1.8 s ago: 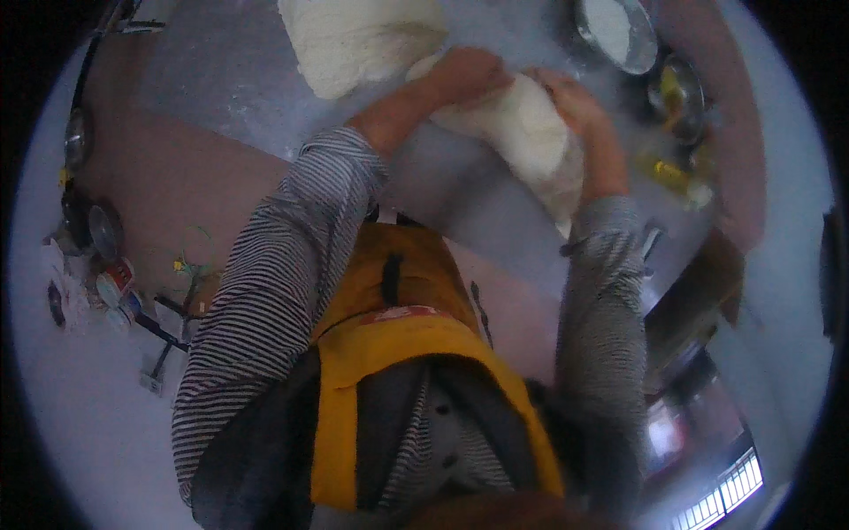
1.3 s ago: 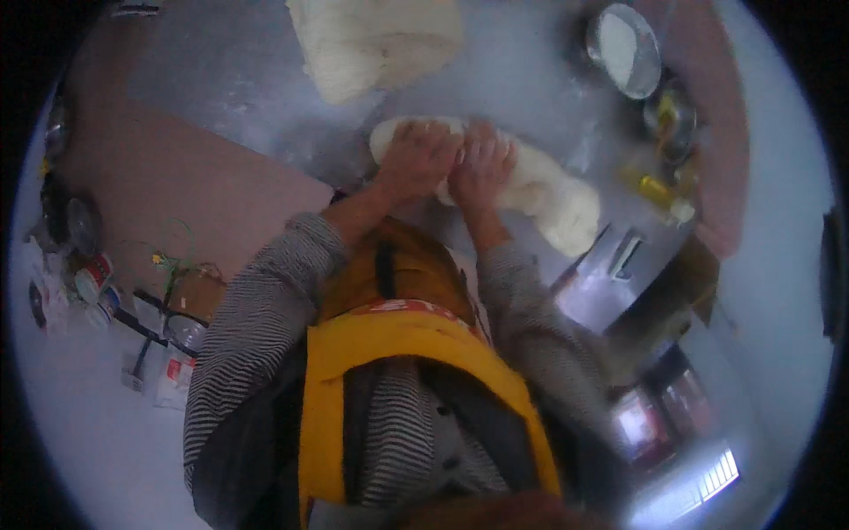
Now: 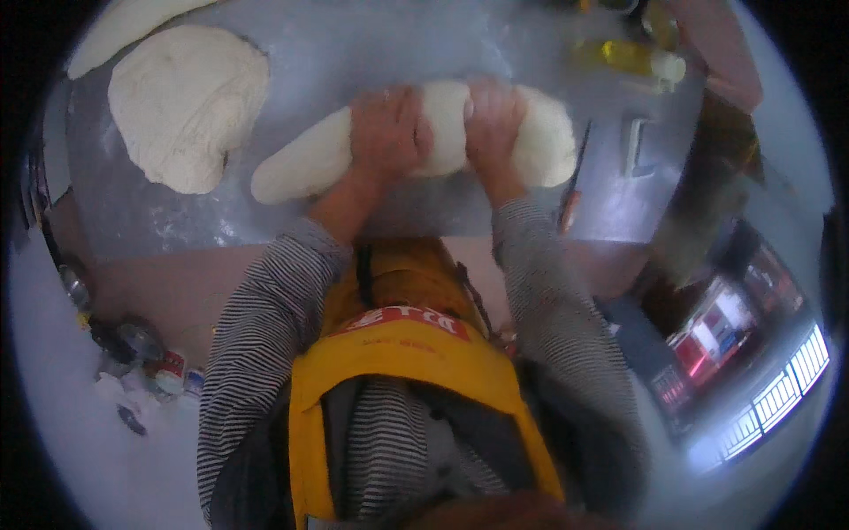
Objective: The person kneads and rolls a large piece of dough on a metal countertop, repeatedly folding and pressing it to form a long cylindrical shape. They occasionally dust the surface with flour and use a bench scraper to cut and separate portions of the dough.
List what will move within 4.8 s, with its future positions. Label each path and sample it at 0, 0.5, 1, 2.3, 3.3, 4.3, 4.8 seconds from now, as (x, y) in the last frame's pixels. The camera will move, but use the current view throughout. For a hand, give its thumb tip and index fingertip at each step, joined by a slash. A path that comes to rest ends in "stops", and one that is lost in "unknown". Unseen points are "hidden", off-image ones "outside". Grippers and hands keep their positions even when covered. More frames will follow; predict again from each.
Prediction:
long kneaded dough log: (431, 130) (443, 123) (448, 133) (430, 151) (413, 153) (421, 103) (415, 155)
left hand: (422, 119)/(419, 90) (421, 157)/(434, 139) (481, 151)/(483, 120) (197, 250)/(197, 191) (385, 171)/(371, 138) (379, 42)/(374, 33) (373, 211)/(375, 190)
right hand: (463, 105)/(470, 79) (514, 48)/(517, 46) (518, 146)/(538, 121) (618, 172)/(636, 125) (527, 106)/(535, 96) (471, 60)/(475, 56) (410, 105)/(432, 79)

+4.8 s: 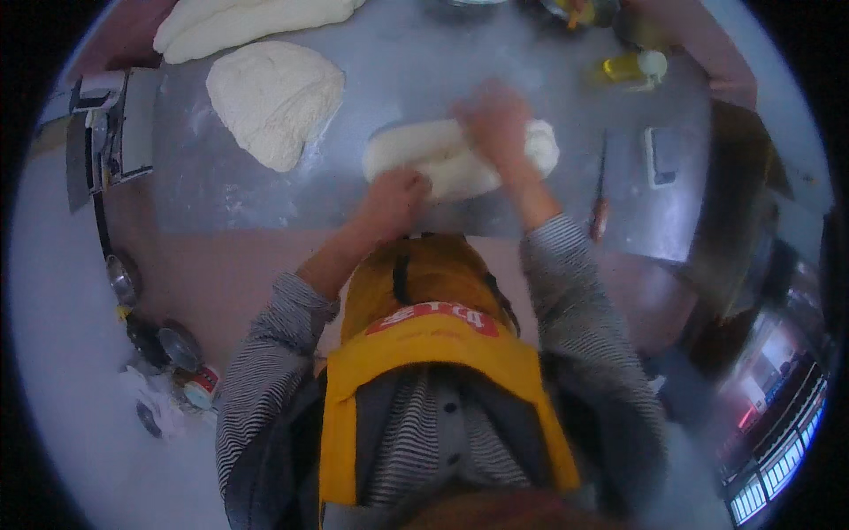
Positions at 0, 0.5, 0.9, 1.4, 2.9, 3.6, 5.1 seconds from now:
long kneaded dough log: (458, 159) (452, 171) (441, 125) (447, 158) (455, 189) (461, 120) (451, 192)
left hand: (423, 204)/(425, 186) (437, 183)/(428, 156) (415, 74)/(410, 63) (416, 221)/(416, 214) (440, 206)/(439, 181) (435, 83)/(426, 80) (422, 200)/(406, 164)
right hand: (452, 119)/(469, 102) (444, 180)/(445, 149) (434, 71)/(441, 63) (421, 167)/(421, 140) (503, 218)/(509, 192) (515, 87)/(519, 87) (541, 27)/(533, 22)

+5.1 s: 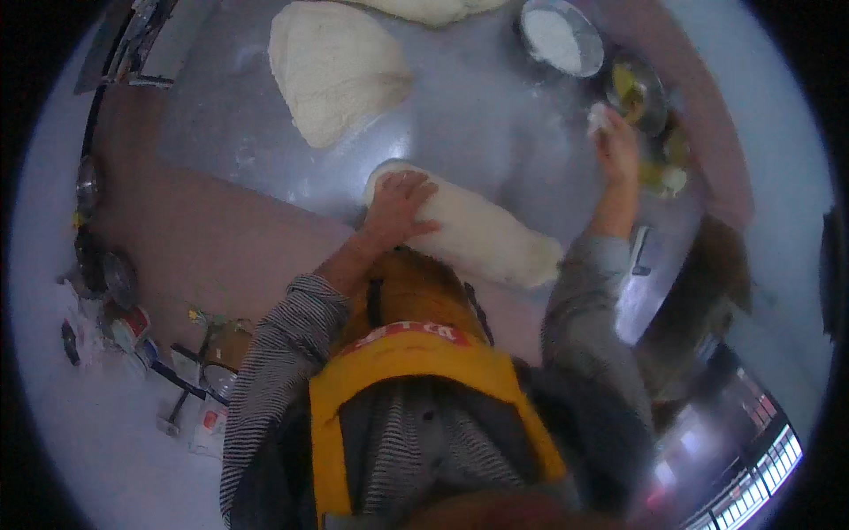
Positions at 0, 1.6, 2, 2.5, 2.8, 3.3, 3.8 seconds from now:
long kneaded dough log: (464, 228) (496, 158) (476, 204) (481, 142) (502, 157) (472, 190) (454, 225)
left hand: (433, 225)/(433, 187) (502, 114)/(491, 108) (436, 210)/(439, 201) (464, 118)/(468, 95) (457, 166)/(448, 134) (499, 212)/(506, 191) (401, 231)/(400, 214)
right hand: (600, 114)/(594, 106) (553, 141)/(553, 140) (454, 204)/(466, 179) (523, 116)/(522, 110) (572, 212)/(580, 213) (492, 136)/(500, 118) (458, 220)/(470, 204)

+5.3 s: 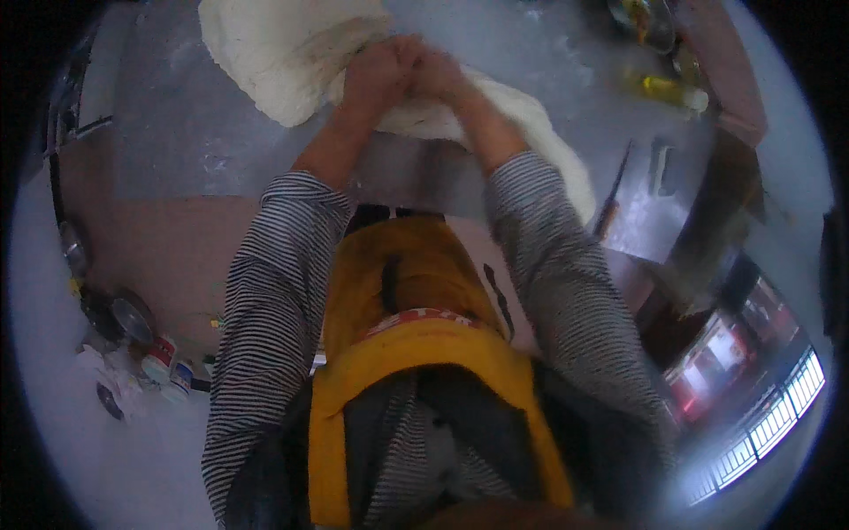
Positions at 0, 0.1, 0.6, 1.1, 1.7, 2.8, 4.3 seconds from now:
long kneaded dough log: (478, 113) (461, 124) (479, 179) (500, 109) (527, 145) (486, 193) (534, 142)
cleaver with wooden handle: (614, 192) (614, 192) (614, 192) (614, 192) (608, 178) (614, 79) (614, 79)
left hand: (417, 61)/(410, 59) (412, 99)/(407, 97) (450, 172)/(446, 142) (474, 84)/(471, 73) (479, 133)/(479, 98) (462, 216)/(479, 204) (520, 86)/(503, 76)
right hand: (402, 66)/(406, 62) (450, 58)/(446, 62) (492, 189)/(503, 165) (530, 68)/(530, 63) (597, 217)/(607, 214) (510, 230)/(527, 217) (577, 154)/(584, 142)

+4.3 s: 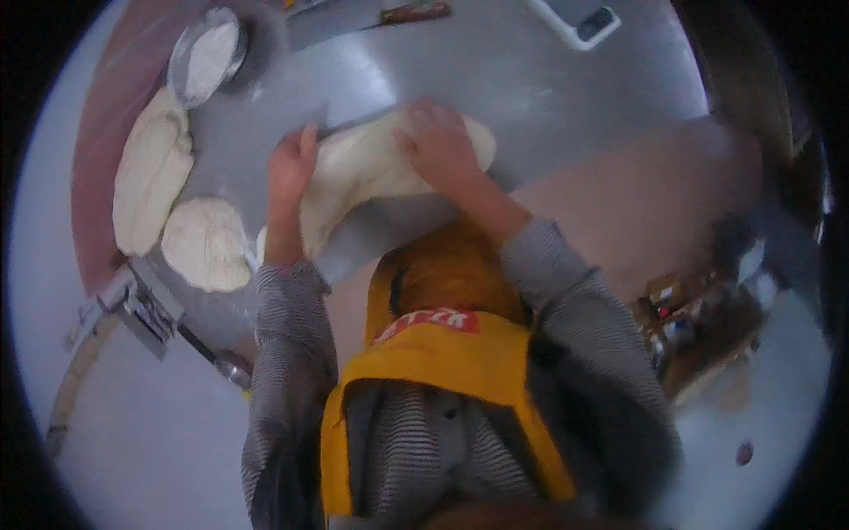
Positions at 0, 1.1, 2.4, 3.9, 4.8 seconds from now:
long kneaded dough log: (367, 162) (357, 202) (151, 169) (156, 194) (147, 188)
left hand: (317, 137)/(312, 136) (314, 255)/(312, 215) (127, 205)/(121, 202) (117, 239)/(113, 239) (243, 323)/(238, 315)
right hand: (399, 133)/(408, 105) (371, 180)/(369, 152) (144, 157)/(130, 146) (135, 174)/(124, 157) (257, 47)/(264, 34)

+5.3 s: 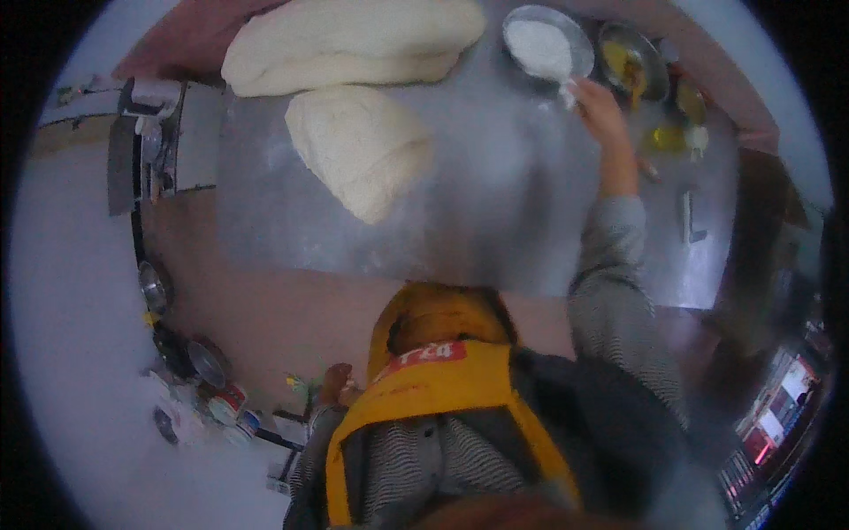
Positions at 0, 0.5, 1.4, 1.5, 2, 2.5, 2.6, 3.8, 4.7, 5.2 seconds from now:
left hand: (351, 370)/(349, 363) (334, 330)/(336, 325) (338, 331)/(341, 330) (332, 325)/(336, 324) (363, 358)/(364, 356) (364, 377)/(368, 373) (365, 369)/(366, 364) (362, 362)/(360, 359) (367, 341)/(367, 335) (353, 327)/(349, 320)
right hand: (570, 85)/(563, 83) (520, 159)/(517, 157) (567, 207)/(564, 201) (535, 200)/(535, 194) (541, 60)/(548, 52) (535, 50)/(534, 42) (553, 49)/(552, 42) (526, 119)/(538, 109) (528, 180)/(531, 175) (538, 171)/(538, 166)

